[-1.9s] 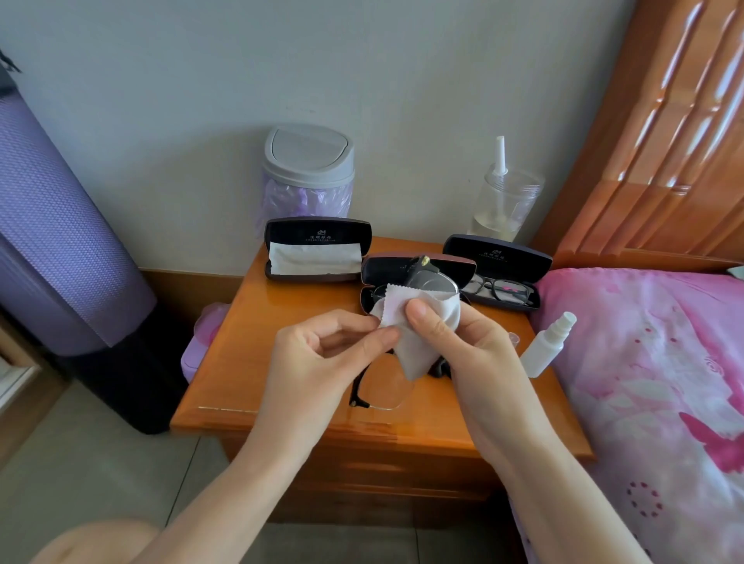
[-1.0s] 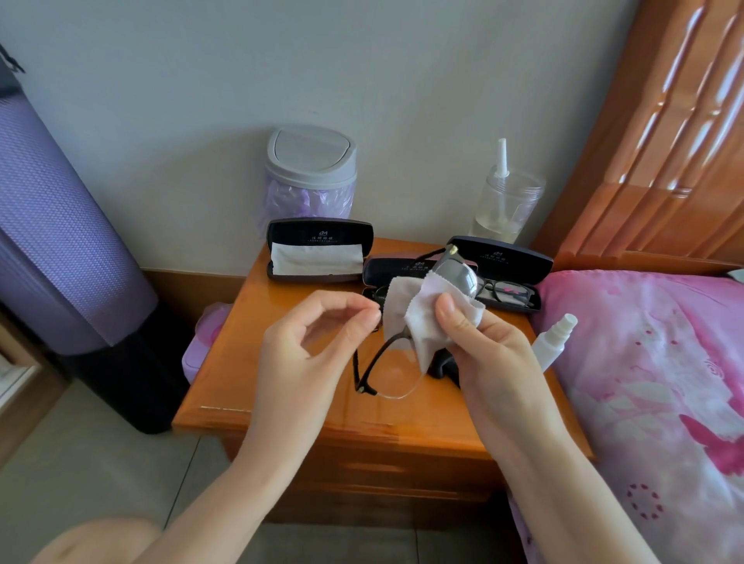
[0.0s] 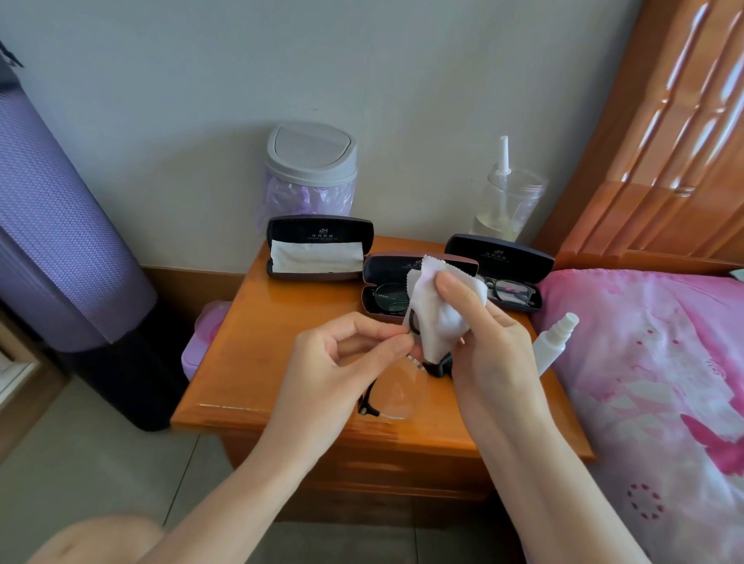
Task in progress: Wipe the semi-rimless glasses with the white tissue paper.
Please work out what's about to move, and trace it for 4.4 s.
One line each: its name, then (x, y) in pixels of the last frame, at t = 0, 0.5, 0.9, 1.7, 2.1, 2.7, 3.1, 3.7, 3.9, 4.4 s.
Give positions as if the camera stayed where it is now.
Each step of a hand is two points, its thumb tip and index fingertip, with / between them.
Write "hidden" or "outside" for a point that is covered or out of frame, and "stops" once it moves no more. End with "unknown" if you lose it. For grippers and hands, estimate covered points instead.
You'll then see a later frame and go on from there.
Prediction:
semi-rimless glasses: (413, 345) (395, 331) (398, 338) (394, 335) (401, 343) (388, 333) (391, 342) (395, 339) (391, 335) (391, 331)
white wiping tissue: (439, 305) (425, 332) (425, 332) (420, 332) (434, 314) (411, 339) (422, 322) (431, 315) (418, 326) (417, 342)
left hand: (415, 342)/(417, 335) (394, 332)/(398, 319) (402, 335)/(405, 328) (394, 330)/(398, 319) (399, 333)/(404, 322) (384, 331)/(389, 323) (396, 339)/(400, 330) (395, 334)/(398, 318) (387, 330)/(393, 318) (387, 333)/(391, 320)
right hand: (444, 281)/(420, 281) (407, 318)/(397, 310) (416, 306)/(399, 315) (409, 304)/(396, 310) (439, 285)/(412, 291) (404, 322)/(386, 318) (421, 292)/(404, 293) (437, 281)/(414, 292) (417, 301)/(395, 305) (408, 328)/(398, 325)

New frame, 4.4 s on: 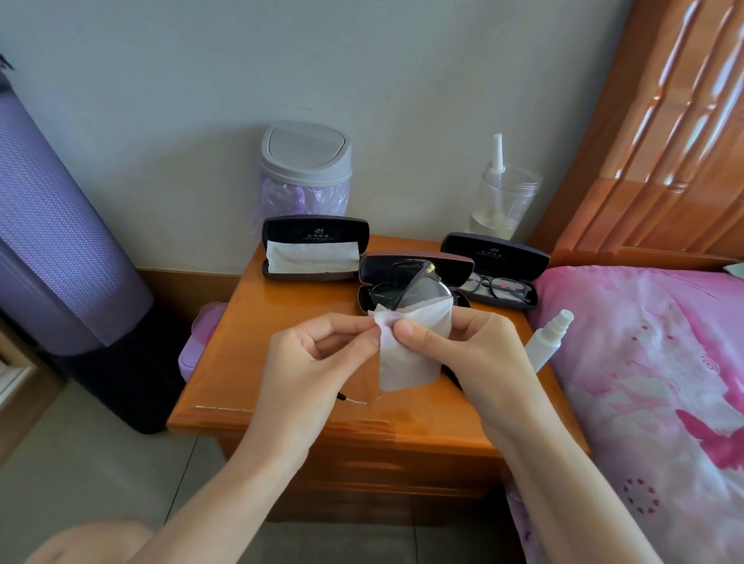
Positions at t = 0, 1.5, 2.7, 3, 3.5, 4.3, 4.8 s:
semi-rimless glasses: (386, 330) (388, 335) (381, 334) (385, 337) (388, 334) (374, 324) (367, 320)
white wiping tissue: (412, 341) (419, 304) (408, 334) (419, 308) (432, 313) (403, 344) (412, 350)
left hand: (382, 332)/(386, 319) (389, 327)/(392, 314) (385, 331)/(389, 324) (382, 326)/(386, 312) (381, 321)/(383, 312) (362, 314)/(365, 301) (359, 306)/(361, 297)
right hand: (403, 327)/(393, 324) (429, 275)/(395, 283) (394, 309)/(384, 311) (430, 280)/(400, 298) (441, 282)/(416, 292) (395, 323)/(385, 318) (408, 321)/(397, 325)

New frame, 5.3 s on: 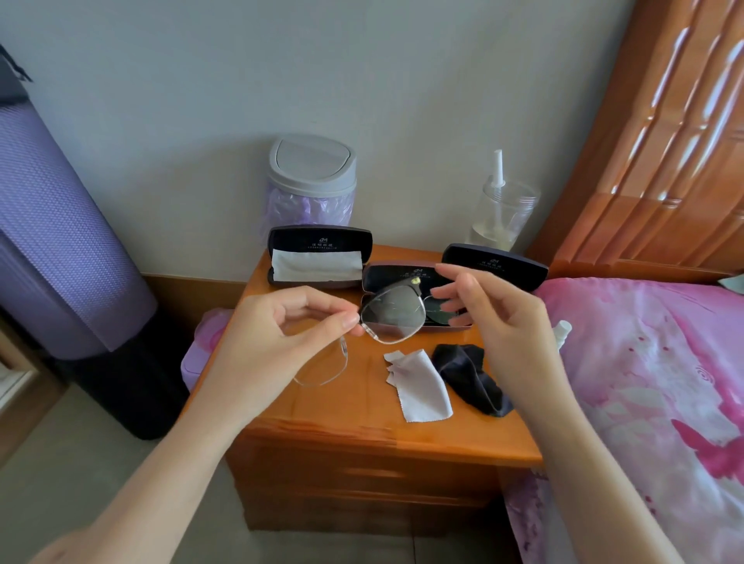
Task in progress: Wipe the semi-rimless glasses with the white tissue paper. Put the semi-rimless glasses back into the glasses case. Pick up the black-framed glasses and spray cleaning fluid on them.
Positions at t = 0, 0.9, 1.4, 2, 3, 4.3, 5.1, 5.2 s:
semi-rimless glasses: (358, 329) (380, 323) (362, 301) (317, 234) (317, 263) (330, 257) stops
black-framed glasses: hidden hidden hidden hidden hidden (485, 296) (552, 262) (554, 245)
left hand: (357, 313)/(362, 310) (342, 294)/(351, 283) (287, 272)/(318, 261) (244, 231)/(263, 234) (266, 247)/(275, 250) (472, 275)/(479, 265) (465, 279)/(468, 248) (481, 283)/(468, 232)
right hand: (459, 277)/(437, 263) (453, 299)/(438, 291) (438, 282)/(421, 279) (362, 226)/(362, 234) (366, 257)/(359, 258) (537, 301)/(520, 286) (612, 266)/(608, 247) (620, 255)/(623, 228)

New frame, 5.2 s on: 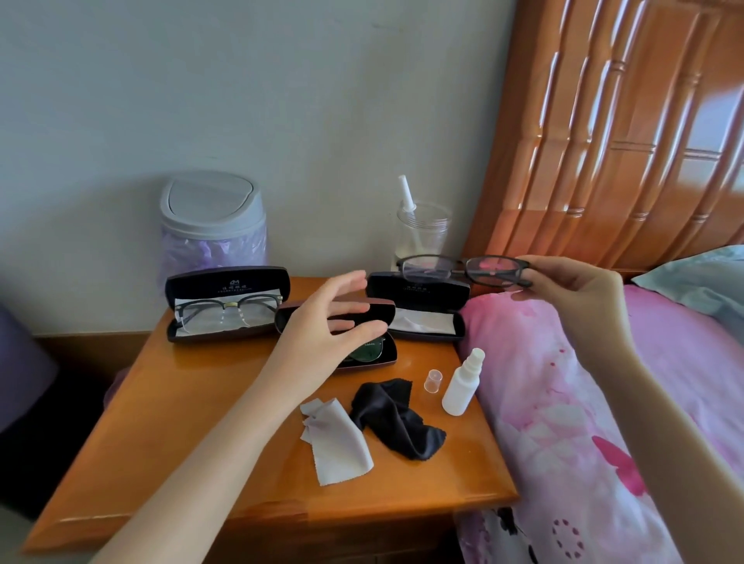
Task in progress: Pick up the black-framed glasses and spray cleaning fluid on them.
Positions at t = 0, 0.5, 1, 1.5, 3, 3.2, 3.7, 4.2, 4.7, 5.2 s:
black-framed glasses: (462, 270) (344, 296) (285, 290) (274, 305) (276, 344) (277, 342) (280, 344) (286, 345) (293, 347) (287, 349)
small white spray bottle: (463, 385) (463, 385) (463, 385) (463, 385) (463, 381) (454, 390) (429, 391) (393, 381) (386, 380) (306, 403)
left hand: (384, 322)/(369, 267) (302, 329)/(294, 282) (218, 329)/(236, 270) (220, 358)/(202, 245) (220, 394)/(224, 317) (216, 395)/(225, 315) (226, 393)/(228, 317) (233, 388)/(235, 312) (254, 388)/(244, 318) (254, 390)/(244, 315)
right hand: (522, 275)/(521, 249) (421, 294)/(401, 283) (371, 268)/(346, 268) (355, 272)/(349, 289) (460, 365)/(450, 349) (448, 348)/(409, 329) (415, 361)/(395, 305) (364, 384)/(361, 317) (368, 379)/(358, 332) (308, 406)/(276, 337)

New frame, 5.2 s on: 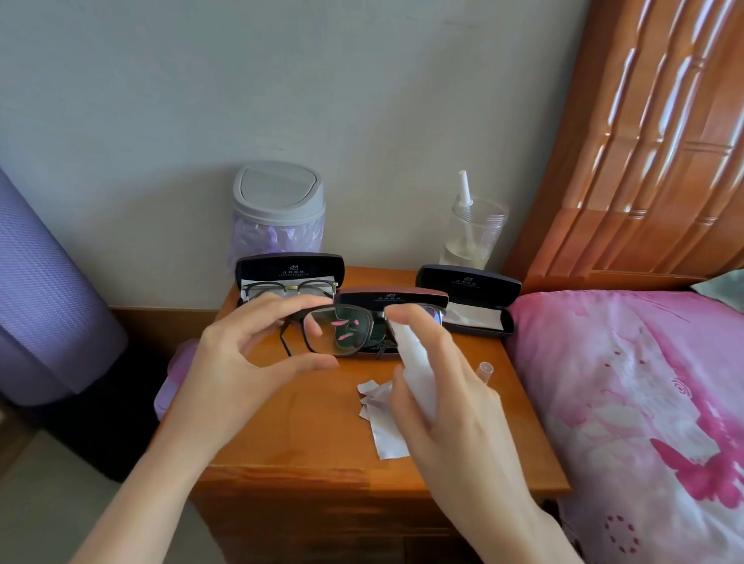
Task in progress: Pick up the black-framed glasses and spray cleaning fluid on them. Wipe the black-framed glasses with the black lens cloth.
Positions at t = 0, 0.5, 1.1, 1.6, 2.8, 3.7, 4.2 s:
black-framed glasses: (372, 327) (374, 329) (377, 326) (370, 326) (341, 319) (359, 339) (313, 356)
small white spray bottle: (416, 370) (409, 364) (468, 364) (526, 380) (510, 385) stops
black lens cloth: (452, 401) (452, 401) (452, 401) (452, 401) (438, 383) (382, 329) (309, 320)
left hand: (343, 361)/(333, 294) (341, 360)/(335, 296) (336, 364)/(334, 297) (332, 358)/(325, 296) (300, 354)/(294, 290) (348, 420)/(327, 342) (307, 318)/(325, 303)
right hand: (393, 379)/(375, 313) (393, 375)/(376, 305) (446, 374)/(439, 327) (516, 375)/(536, 320) (453, 364)/(448, 364) (394, 324)/(397, 302) (338, 320)/(348, 279)

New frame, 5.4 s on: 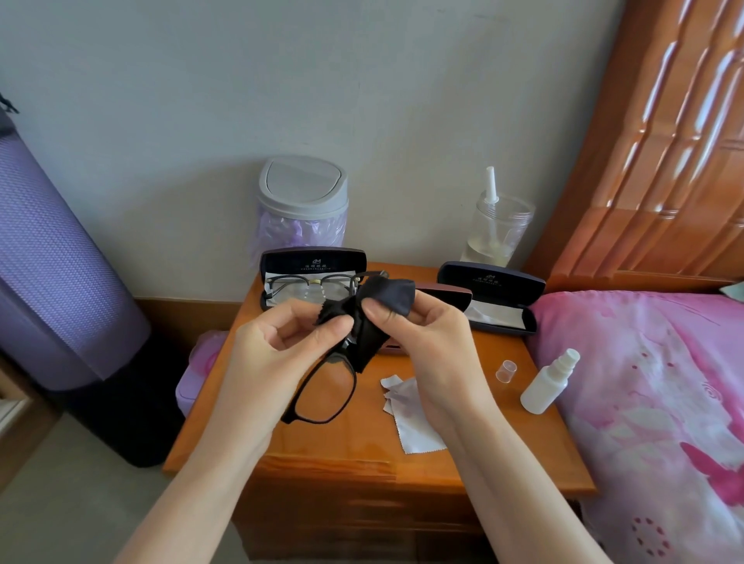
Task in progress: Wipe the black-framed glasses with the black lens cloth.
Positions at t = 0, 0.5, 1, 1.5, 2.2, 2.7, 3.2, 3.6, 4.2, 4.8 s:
black-framed glasses: (344, 351) (350, 349) (351, 350) (366, 333) (359, 338) (354, 334) (360, 340) (361, 337) (361, 333) (351, 318)
black lens cloth: (372, 314) (370, 308) (369, 312) (387, 296) (374, 294) (373, 303) (387, 305) (391, 289) (409, 299) (420, 317)
left hand: (347, 319)/(347, 314) (352, 332)/(347, 299) (346, 319)/(344, 306) (363, 330)/(366, 324) (362, 335)/(363, 324) (348, 332)/(355, 315) (358, 335)/(362, 323) (361, 328)/(362, 313) (358, 326)/(360, 307) (336, 307)/(340, 294)
right hand: (364, 306)/(364, 289) (354, 321)/(363, 279) (359, 321)/(361, 295) (394, 297)/(389, 280) (370, 292)/(363, 274) (350, 336)/(363, 282) (366, 329)/(376, 283) (383, 279)/(377, 267) (398, 301)/(401, 286) (436, 318)/(427, 290)

